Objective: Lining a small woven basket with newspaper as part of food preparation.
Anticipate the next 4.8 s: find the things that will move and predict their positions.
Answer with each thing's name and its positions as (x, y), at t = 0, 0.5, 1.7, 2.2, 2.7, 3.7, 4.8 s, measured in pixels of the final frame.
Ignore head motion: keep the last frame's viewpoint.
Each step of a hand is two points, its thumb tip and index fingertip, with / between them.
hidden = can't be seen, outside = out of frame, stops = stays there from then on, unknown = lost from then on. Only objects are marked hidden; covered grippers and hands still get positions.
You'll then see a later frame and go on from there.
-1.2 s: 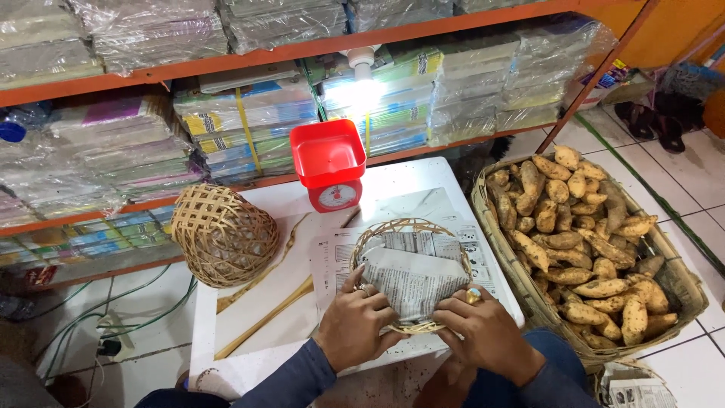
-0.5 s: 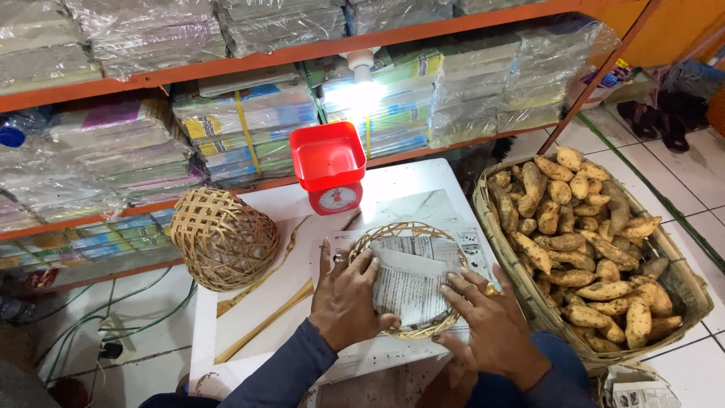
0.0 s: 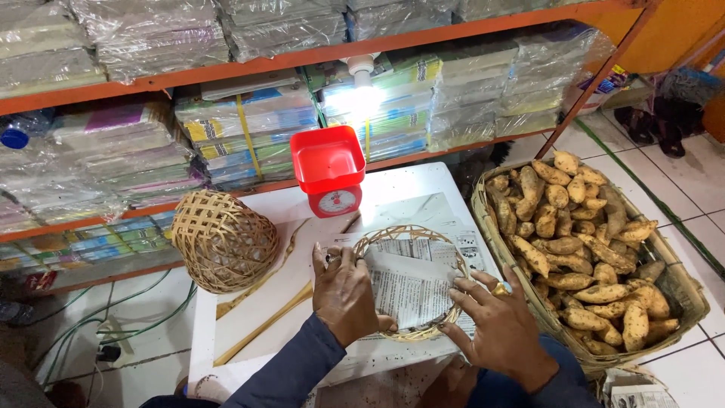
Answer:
small woven basket lined with newspaper: (410, 281) (410, 283) (410, 280) (412, 282) (420, 279) (432, 151) (437, 155)
left hand: (399, 328)/(361, 260) (403, 324)/(373, 253) (382, 290)/(345, 254) (369, 370)/(361, 318) (380, 384)/(366, 328) (390, 362)/(388, 338) (364, 355)/(354, 333)
right hand: (442, 328)/(448, 292) (441, 326)/(449, 281) (463, 303)/(481, 278) (440, 316)/(431, 321) (446, 323)/(439, 318) (451, 176)/(444, 166) (471, 249)/(489, 232)

